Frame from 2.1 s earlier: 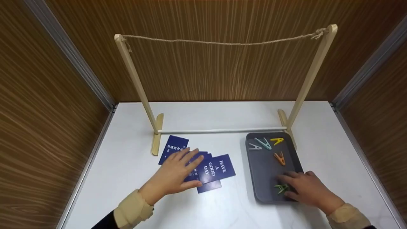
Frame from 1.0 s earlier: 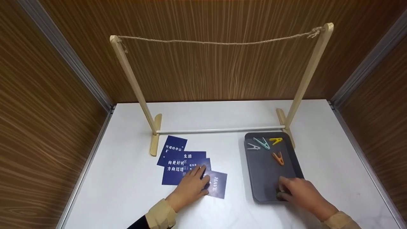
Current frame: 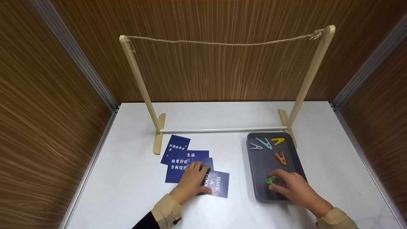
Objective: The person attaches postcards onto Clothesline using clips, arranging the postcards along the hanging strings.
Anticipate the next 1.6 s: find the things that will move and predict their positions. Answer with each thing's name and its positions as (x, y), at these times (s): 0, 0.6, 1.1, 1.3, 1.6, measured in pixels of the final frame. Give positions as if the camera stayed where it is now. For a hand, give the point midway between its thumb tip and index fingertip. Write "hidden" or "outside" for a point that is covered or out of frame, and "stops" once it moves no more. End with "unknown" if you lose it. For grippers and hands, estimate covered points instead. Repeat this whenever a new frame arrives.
green clothespin: (271, 181) (263, 183) (263, 185) (265, 185) (262, 180)

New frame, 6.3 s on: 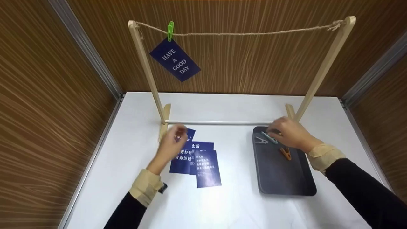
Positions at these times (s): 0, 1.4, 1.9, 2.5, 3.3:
navy postcard with small Chinese text: (207, 169) (201, 177) (203, 183) (205, 166) (210, 120)
light blue clothespin: (270, 138) hidden hidden (275, 162) (264, 105)
left hand: (190, 130) (207, 164) (207, 164) (202, 157) (197, 108)
right hand: (270, 130) (272, 164) (270, 159) (276, 151) (270, 101)

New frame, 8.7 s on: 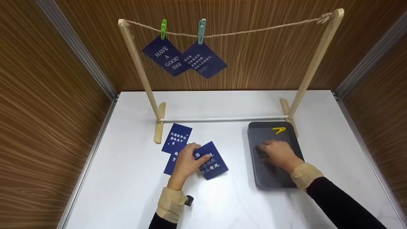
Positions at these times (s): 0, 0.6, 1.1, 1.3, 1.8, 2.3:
navy postcard reading 生活沉闷: (209, 160) (215, 140) (224, 119) (229, 108) (233, 78) (231, 68)
gray clothespin: hidden (260, 150) (265, 120) (265, 94) (253, 31) (244, 26)
left hand: (208, 151) (209, 142) (216, 117) (217, 103) (222, 72) (221, 63)
right hand: (264, 154) (264, 152) (264, 119) (264, 92) (257, 27) (251, 15)

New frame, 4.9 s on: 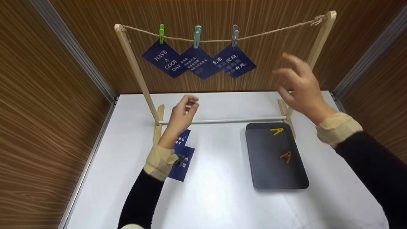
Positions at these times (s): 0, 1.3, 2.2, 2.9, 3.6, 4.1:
navy postcard reading 向更好的方向迈进: (181, 163) (183, 158) (187, 160) (228, 130) (255, 73) (260, 66)
orange clothespin: (286, 157) hidden (278, 151) (278, 107) (277, 33) (273, 31)
left hand: (202, 102) (188, 152) (185, 145) (224, 124) (248, 73) (252, 65)
right hand: (281, 77) (279, 149) (279, 148) (275, 125) (279, 20) (274, 20)

